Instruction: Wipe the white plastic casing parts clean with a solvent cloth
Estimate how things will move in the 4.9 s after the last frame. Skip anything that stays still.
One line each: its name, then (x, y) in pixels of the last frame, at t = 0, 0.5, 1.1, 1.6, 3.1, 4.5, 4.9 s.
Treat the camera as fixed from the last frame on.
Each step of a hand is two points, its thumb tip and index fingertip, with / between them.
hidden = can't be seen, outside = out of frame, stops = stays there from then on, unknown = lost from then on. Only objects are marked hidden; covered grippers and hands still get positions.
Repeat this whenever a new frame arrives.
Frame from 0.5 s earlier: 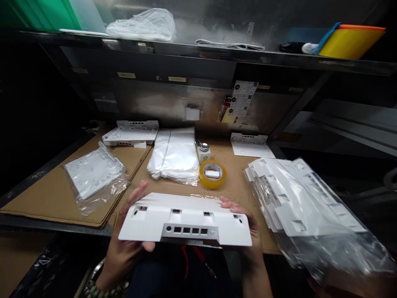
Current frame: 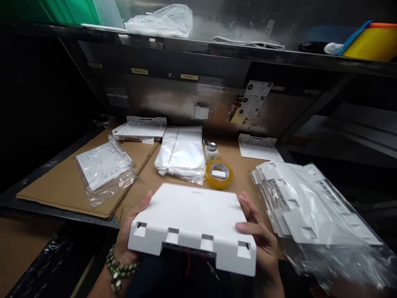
white plastic casing: (194, 225) (179, 208) (173, 211) (173, 216) (165, 182) stops
small white wiping cloth: (219, 173) (219, 173) (219, 173) (219, 173) (221, 143) (175, 183) (169, 190)
left hand: (152, 192)/(174, 195) (105, 210)/(146, 191) (101, 204)/(145, 181) (149, 209)/(151, 206) (164, 202)/(167, 186) (160, 196)/(168, 184) (160, 196)/(168, 184)
right hand: (239, 231)/(239, 229) (248, 235)/(240, 218) (232, 236)/(226, 216) (229, 228)/(222, 219) (220, 141)/(219, 139) (173, 186)/(170, 179) (170, 186)/(166, 182)

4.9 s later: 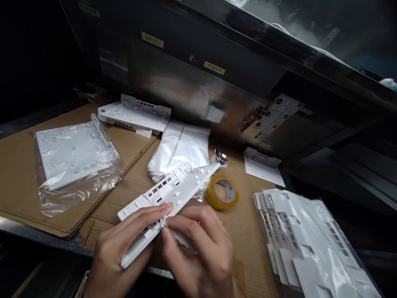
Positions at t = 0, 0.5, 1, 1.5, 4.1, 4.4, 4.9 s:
white plastic casing: (166, 204) (167, 204) (167, 202) (158, 205) (127, 207) (125, 210) (134, 221)
small white wiping cloth: (176, 232) (209, 199) (221, 182) (241, 176) (258, 250) (235, 245) (243, 226)
left hand: (154, 227)/(171, 213) (157, 229)/(170, 212) (157, 229)/(169, 209) (147, 223)/(154, 212) (56, 227)/(82, 190) (74, 224)/(79, 197) unknown
right hand: (177, 224)/(173, 219) (196, 199)/(192, 196) (215, 176)/(212, 175) (237, 172)/(236, 173) (248, 246)/(247, 239) (230, 244)/(227, 236) (237, 227)/(231, 220)

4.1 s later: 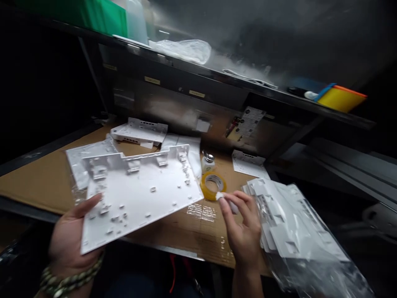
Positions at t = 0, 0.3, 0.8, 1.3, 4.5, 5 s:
white plastic casing: (140, 195) (136, 202) (143, 210) (151, 218) hidden hidden
small white wiping cloth: (226, 201) (212, 204) (218, 196) (212, 183) (219, 185) (219, 185)
red air blow gun: (183, 264) (183, 264) (183, 264) hidden (146, 297) (161, 279)
left hand: (100, 198)/(108, 184) (103, 207)/(102, 193) unknown
right hand: (222, 202)/(220, 197) (212, 207)/(209, 200) (218, 197)/(214, 194) (214, 179)/(210, 176) outside/(154, 293) (167, 288)/(165, 277)

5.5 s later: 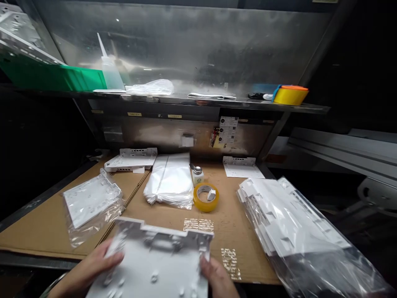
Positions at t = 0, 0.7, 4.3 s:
white plastic casing: (158, 263) (226, 221) (296, 210)
clear plastic bag: hidden (173, 176) (305, 225)
left hand: (137, 229)/(141, 232) (172, 182)/(162, 178) (277, 258)/(285, 229)
right hand: (212, 249)/(196, 248) (256, 229)/(249, 228) (347, 231)/(356, 225)

